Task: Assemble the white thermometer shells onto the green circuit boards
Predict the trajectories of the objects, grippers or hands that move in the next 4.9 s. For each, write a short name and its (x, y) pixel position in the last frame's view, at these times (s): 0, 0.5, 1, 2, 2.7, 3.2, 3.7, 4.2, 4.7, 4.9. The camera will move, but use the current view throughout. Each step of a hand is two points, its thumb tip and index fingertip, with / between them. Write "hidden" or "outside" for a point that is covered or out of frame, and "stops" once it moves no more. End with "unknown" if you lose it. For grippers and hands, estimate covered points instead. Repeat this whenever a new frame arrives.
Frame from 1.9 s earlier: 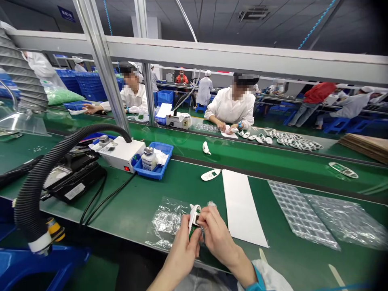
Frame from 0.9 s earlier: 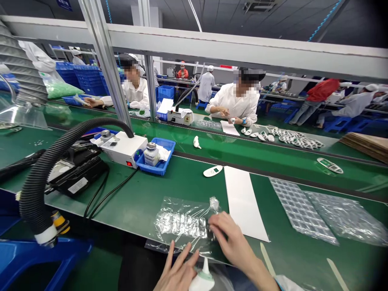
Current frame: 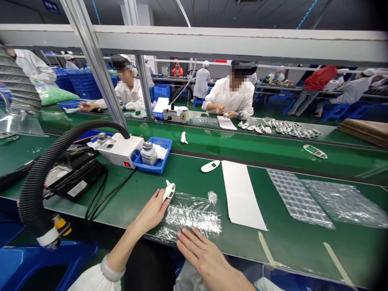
white thermometer body with green circuit board: (169, 192) (167, 191) (156, 186) (182, 233) (174, 239) (169, 243) (78, 278) (52, 281) outside (54, 274)
white thermometer front shell: (210, 167) (210, 167) (209, 166) (193, 234) (189, 241) (184, 244) (119, 249) (74, 263) (56, 273) (77, 266)
left hand: (170, 199)/(171, 200) (170, 198)/(171, 197) (162, 189)/(163, 191) (188, 236)/(187, 231) (186, 240)/(184, 237) (178, 245)/(179, 241) (86, 273)/(99, 267) (34, 274)/(65, 267) (17, 287)/(50, 275) (43, 263)/(67, 260)
right hand: (192, 258)/(175, 242) (194, 290)/(180, 281) (213, 156)/(214, 154) (216, 212)/(217, 217) (194, 220)/(197, 230) (185, 228)/(192, 232) (111, 247)/(111, 257) (69, 248)/(65, 269) (58, 252)/(52, 278) (78, 248)/(71, 274)

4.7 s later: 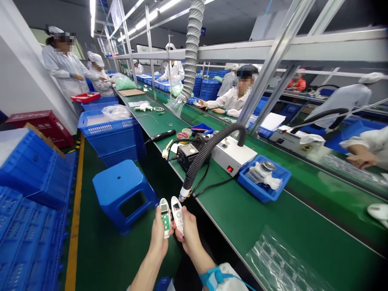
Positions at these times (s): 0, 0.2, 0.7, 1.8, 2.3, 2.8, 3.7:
white thermometer body with green circuit board: (165, 217) (177, 216) (192, 248) (259, 290) outside outside outside
white thermometer front shell: (178, 216) (192, 226) (224, 275) outside outside outside outside
left hand: (163, 205)/(173, 213) (175, 203)/(182, 213) (192, 234)/(198, 232) outside/(264, 279) unknown
right hand: (184, 204)/(173, 216) (198, 214)/(185, 226) (236, 269)/(211, 261) outside outside outside outside

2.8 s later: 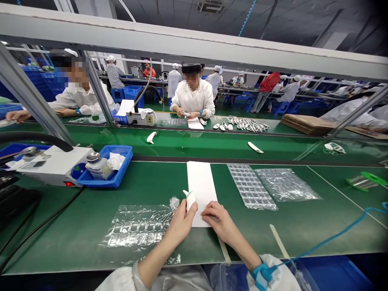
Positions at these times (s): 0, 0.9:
white thermometer body with green circuit board: (190, 202) (185, 227)
white thermometer front shell: (193, 203) (187, 230)
left hand: (196, 202)/(193, 203) (182, 207)/(195, 228)
right hand: (204, 214)/(201, 218) (192, 210)/(193, 218)

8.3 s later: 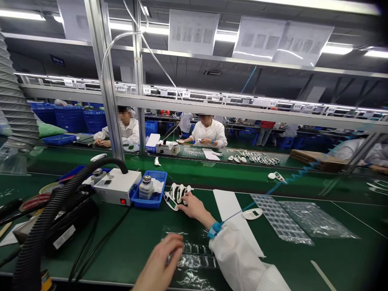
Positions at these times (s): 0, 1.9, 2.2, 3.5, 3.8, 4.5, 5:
white thermometer body with green circuit board: (279, 177) (257, 165) (246, 170) (210, 282) (207, 277) (183, 272) (180, 264)
white thermometer front shell: (272, 175) (251, 173) (232, 201) outside outside (195, 288) (192, 278)
right hand: (179, 206)/(181, 201) (254, 176)/(255, 176) (234, 203)/(234, 206) (203, 276)/(202, 285) (205, 276)/(206, 288) (213, 244)/(213, 252) (215, 244)/(218, 254)

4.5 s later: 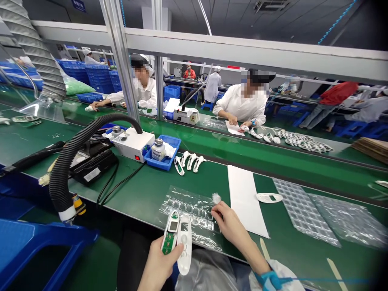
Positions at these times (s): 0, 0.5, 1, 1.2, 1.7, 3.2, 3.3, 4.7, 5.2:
white thermometer body with green circuit board: (171, 232) (169, 228) (173, 231) (173, 230) (170, 232) (39, 267) (55, 257) (143, 244) (154, 243)
white thermometer front shell: (184, 244) (182, 239) (187, 244) (187, 243) (183, 244) (61, 248) (74, 247) (150, 242) (160, 242)
left hand: (185, 242)/(178, 248) (184, 237)/(177, 247) (187, 241)/(182, 245) (188, 241)/(183, 245) (184, 241)/(178, 248) (30, 255)/(59, 252) (46, 246)/(73, 245) (150, 240)/(150, 230) (162, 239)/(162, 230)
right hand: (214, 210)/(213, 215) (216, 211)/(217, 219) (194, 221)/(193, 227) (194, 221)/(193, 228) (185, 228)/(192, 228) (62, 232)/(62, 251) (77, 228)/(75, 247) (147, 262)/(144, 242) (158, 261)/(151, 244)

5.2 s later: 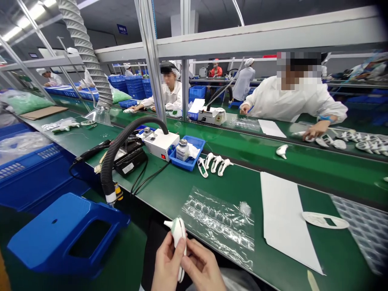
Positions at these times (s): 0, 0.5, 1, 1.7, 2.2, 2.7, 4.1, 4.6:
white thermometer body with green circuit board: (177, 238) (219, 259) (290, 249) (305, 228) (293, 237) (287, 240) (260, 137) (260, 137)
white thermometer front shell: (182, 239) (224, 263) (278, 252) (282, 234) (272, 240) (268, 243) (263, 136) (263, 136)
white thermometer body with green circuit board: hidden outside outside outside outside outside (307, 157) (326, 160)
white thermometer front shell: hidden outside outside outside outside outside outside (327, 146)
right hand: (180, 256)/(174, 238) (222, 256)/(205, 240) (289, 237)/(278, 231) (307, 228)/(308, 237) (275, 222)/(278, 232) (270, 220)/(272, 228) (287, 153)/(292, 150) (320, 164)/(326, 162)

